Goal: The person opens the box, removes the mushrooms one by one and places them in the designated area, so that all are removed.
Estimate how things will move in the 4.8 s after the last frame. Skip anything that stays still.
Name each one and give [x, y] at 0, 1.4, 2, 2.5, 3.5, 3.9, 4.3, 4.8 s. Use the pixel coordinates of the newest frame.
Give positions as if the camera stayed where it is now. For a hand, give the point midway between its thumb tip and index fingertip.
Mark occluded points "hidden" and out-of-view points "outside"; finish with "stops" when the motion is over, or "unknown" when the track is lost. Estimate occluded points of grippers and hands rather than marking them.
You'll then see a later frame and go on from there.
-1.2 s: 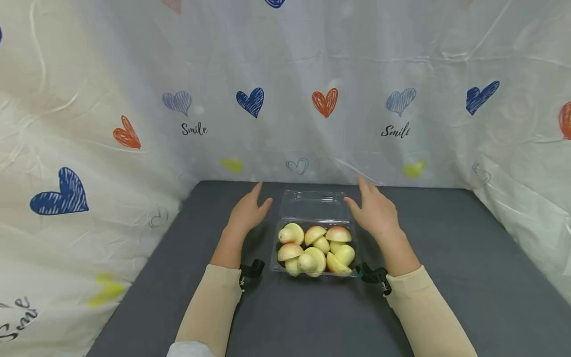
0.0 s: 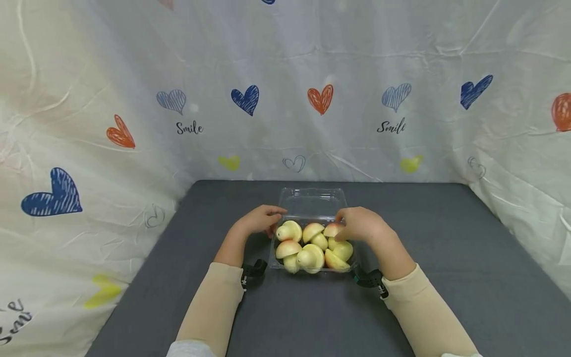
pale yellow toy mushroom with reddish cap: [335, 233] [331, 231] [331, 228] [334, 233] [333, 220] [333, 210] [342, 201] [359, 194]
right hand: [333, 230] [334, 231] [329, 227] [331, 227] [329, 217] [328, 207] [340, 197] [358, 188]

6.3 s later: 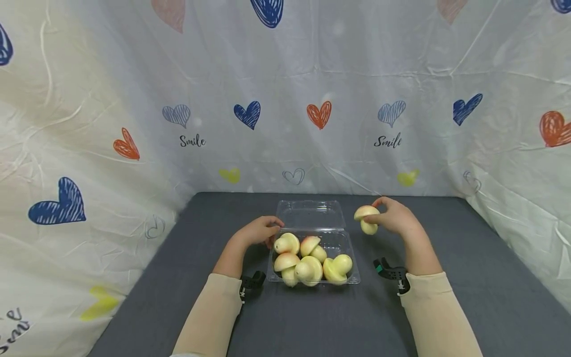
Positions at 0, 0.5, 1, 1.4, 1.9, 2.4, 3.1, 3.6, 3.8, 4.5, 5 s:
pale yellow toy mushroom with reddish cap: [368, 218] [363, 223] [360, 227] stops
right hand: [367, 212] [363, 218] [360, 223] [361, 225] [361, 227] [362, 226] [363, 214] [353, 212] [346, 216] [336, 239] [332, 253]

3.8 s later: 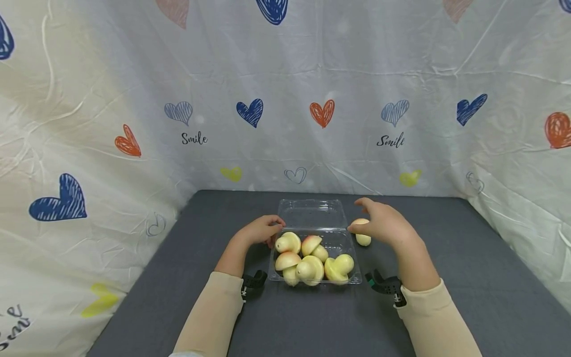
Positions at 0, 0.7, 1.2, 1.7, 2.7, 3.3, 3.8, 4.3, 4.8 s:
pale yellow toy mushroom with reddish cap: [338, 268] [338, 268] [338, 268] [338, 268] [338, 268] [337, 264] [334, 257] [331, 249] [333, 237]
right hand: [349, 215] [338, 239] [334, 253] [333, 265] [336, 267] [337, 263] [331, 254] [324, 244] [327, 237]

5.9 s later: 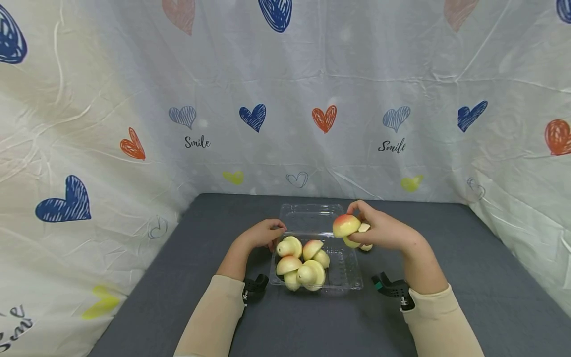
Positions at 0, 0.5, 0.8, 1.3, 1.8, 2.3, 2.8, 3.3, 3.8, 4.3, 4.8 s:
pale yellow toy mushroom with reddish cap: [348, 229] [356, 227] [360, 225] [368, 223] [375, 222] [377, 223] [381, 223] [384, 223] [386, 224] [387, 227] [388, 229]
right hand: [346, 227] [354, 225] [358, 223] [366, 221] [372, 220] [376, 219] [379, 220] [382, 221] [385, 222] [388, 224] [389, 226]

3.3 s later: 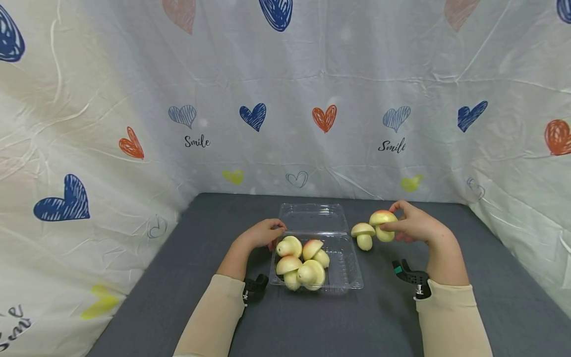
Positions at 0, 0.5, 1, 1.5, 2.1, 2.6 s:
pale yellow toy mushroom with reddish cap: [384, 223] [386, 224] [387, 227] [388, 229] [389, 233] [388, 234]
right hand: [382, 221] [385, 222] [388, 224] [389, 226] [391, 230] [391, 233]

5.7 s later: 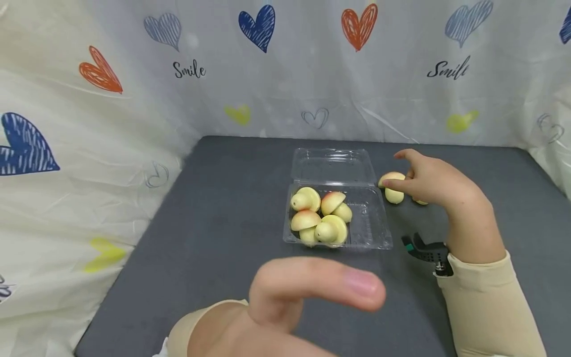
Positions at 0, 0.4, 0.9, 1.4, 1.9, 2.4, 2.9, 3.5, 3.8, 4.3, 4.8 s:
pale yellow toy mushroom with reddish cap: [336, 206] [336, 206] [336, 206] [336, 206] [336, 206] [337, 204] [341, 202] [358, 189] [367, 186] [390, 175] [411, 171]
right hand: [386, 169] [380, 173] [363, 182] [350, 190] [334, 199] [332, 200] [337, 198] [353, 187] [365, 182] [387, 171] [406, 166]

